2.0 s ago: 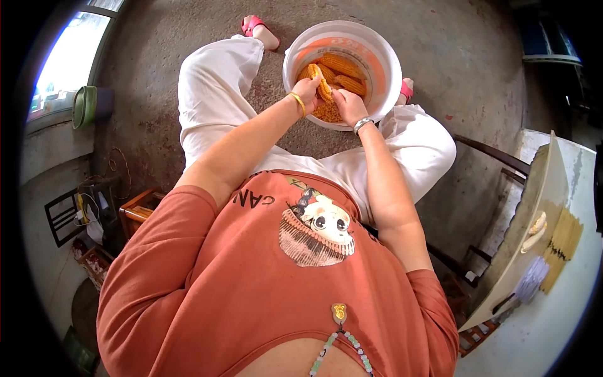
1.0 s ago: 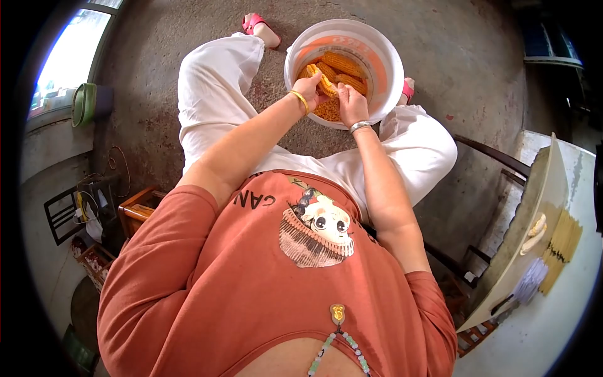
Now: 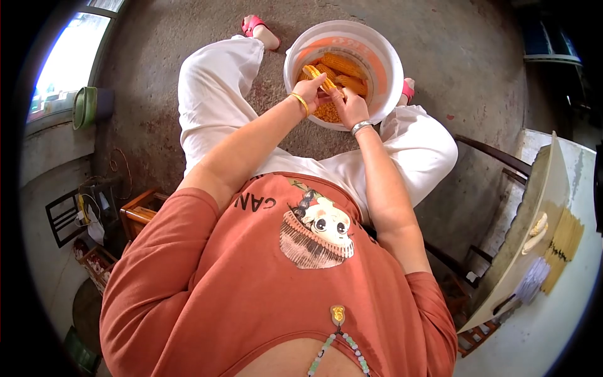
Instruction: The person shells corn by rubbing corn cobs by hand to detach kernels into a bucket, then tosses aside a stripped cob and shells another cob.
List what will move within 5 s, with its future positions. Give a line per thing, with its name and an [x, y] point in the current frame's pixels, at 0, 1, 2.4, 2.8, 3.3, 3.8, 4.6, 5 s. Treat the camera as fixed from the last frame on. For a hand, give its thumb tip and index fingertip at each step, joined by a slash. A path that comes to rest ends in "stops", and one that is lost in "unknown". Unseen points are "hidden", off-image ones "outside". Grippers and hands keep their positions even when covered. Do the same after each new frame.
right hand: [332, 89]/[339, 99] [345, 84]/[343, 93] [344, 81]/[343, 96] [345, 83]/[341, 95] [350, 85]/[345, 95] [359, 85]/[358, 94] [335, 90]/[342, 94] [337, 88]/[342, 96]

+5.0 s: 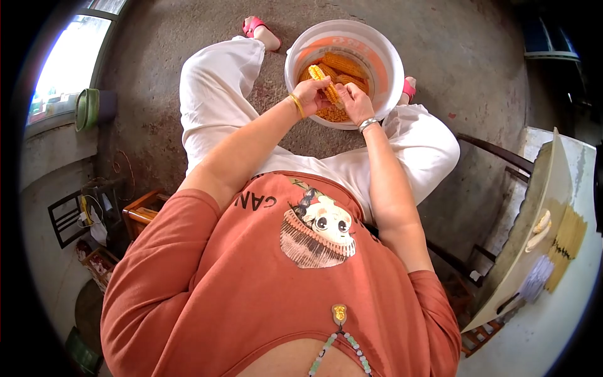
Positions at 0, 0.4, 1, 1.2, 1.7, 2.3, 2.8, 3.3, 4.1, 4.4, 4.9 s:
corn cob: [326, 87] [327, 87] [330, 90] [330, 90] [332, 89] [325, 80] [341, 81] [345, 89] stops
left hand: [327, 77]/[332, 79] [330, 79]/[335, 82] [332, 82]/[339, 85] [330, 79]/[339, 85] [330, 76]/[340, 85] [324, 67]/[330, 72] [322, 70]/[341, 77] [350, 91]/[346, 100] [341, 82]/[344, 97] [349, 88]/[345, 99] [348, 89]/[345, 100]
right hand: [337, 86]/[343, 95] [337, 88]/[340, 96] [337, 87]/[339, 93] [341, 84]/[338, 91] [341, 86]/[341, 90] [343, 82]/[340, 89] [371, 72]/[361, 81] [356, 74]/[358, 82] [358, 76]/[354, 78] [354, 77]/[351, 81] [348, 78]/[351, 77]

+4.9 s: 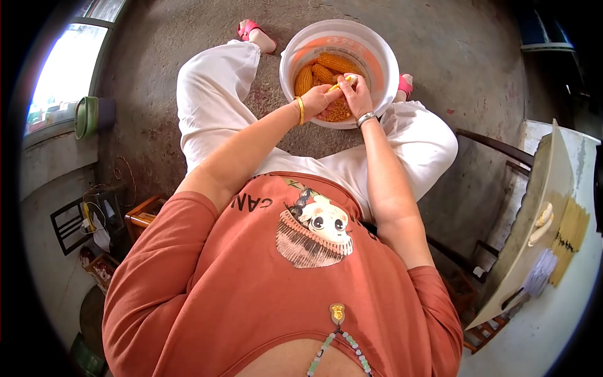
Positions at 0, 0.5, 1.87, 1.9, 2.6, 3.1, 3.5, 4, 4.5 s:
corn cob: [337, 88] [336, 88] [338, 95] [338, 95] [333, 89] [336, 86] [326, 81] [330, 90] [331, 92]
left hand: [343, 88]/[340, 99] [342, 87]/[340, 98] [343, 101]/[336, 92] [343, 102]/[336, 92] [339, 98]/[334, 92] [337, 91]/[332, 87] [322, 74]/[324, 69] [338, 86]/[339, 83] [340, 88]/[343, 88]
right hand: [343, 77]/[346, 76] [350, 75]/[346, 75] [342, 79]/[348, 89] [343, 79]/[348, 89] [340, 81]/[341, 84] [355, 74]/[353, 84] [338, 81]/[339, 88] [341, 75]/[343, 83] [346, 73]/[347, 81]

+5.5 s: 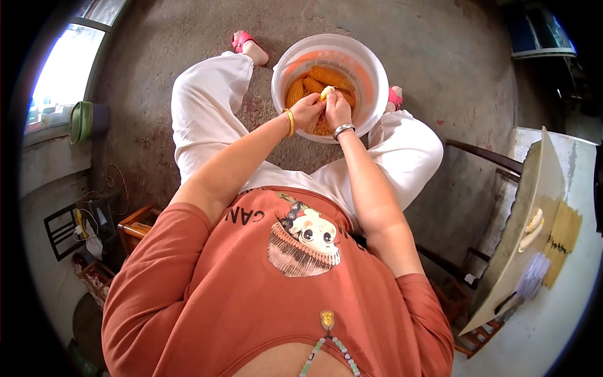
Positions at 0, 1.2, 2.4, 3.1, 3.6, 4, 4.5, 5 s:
left hand: [327, 102]/[329, 104] [325, 102]/[328, 107] [328, 105]/[328, 111] [328, 105]/[325, 109] [323, 98]/[324, 106] [330, 107]/[330, 110] [322, 100]/[325, 107] [324, 114]/[324, 108]

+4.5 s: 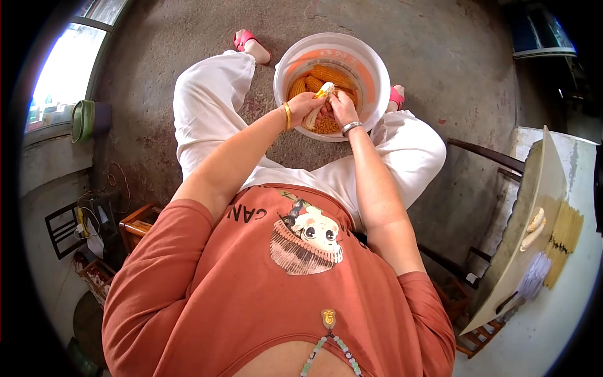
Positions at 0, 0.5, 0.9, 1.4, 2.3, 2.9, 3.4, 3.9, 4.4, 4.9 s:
left hand: [325, 98]/[328, 105] [327, 112]/[327, 106] [329, 109]/[325, 105] [324, 95]/[328, 103] [318, 87]/[326, 93] [315, 81]/[319, 91] [318, 87]/[319, 100] [317, 84]/[317, 95] [317, 88]/[316, 100] [320, 86]/[318, 100]
right hand: [329, 93]/[326, 98] [328, 89]/[330, 101] [336, 86]/[329, 98] [328, 89]/[325, 99] [321, 91]/[327, 90] [315, 101]/[327, 104] [322, 99]/[326, 106] [318, 100]/[323, 105] stops

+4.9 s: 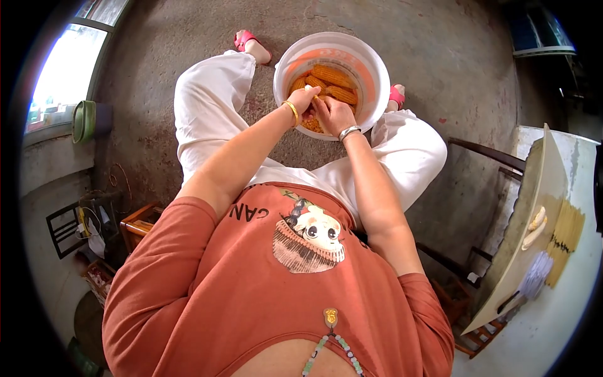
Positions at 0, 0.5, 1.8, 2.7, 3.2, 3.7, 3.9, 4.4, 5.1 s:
corn cob: [318, 104] [319, 105] [320, 105] [337, 90] [353, 87] [550, 176] [546, 211] [540, 209] [538, 194]
left hand: [319, 86]/[317, 99] [315, 80]/[321, 99] [317, 83]/[323, 99] [305, 77]/[314, 85] [312, 87]/[318, 90] [320, 92]/[323, 95] [322, 93]/[326, 97] [309, 88]/[313, 86] [311, 92]/[318, 89]
right hand: [316, 102]/[322, 108] [315, 99]/[327, 104] [320, 96]/[327, 102] [351, 90]/[350, 97] [350, 96]/[348, 96] [538, 174]/[533, 172] [540, 207]/[535, 208] [542, 217]/[538, 227] [346, 94]/[346, 92]

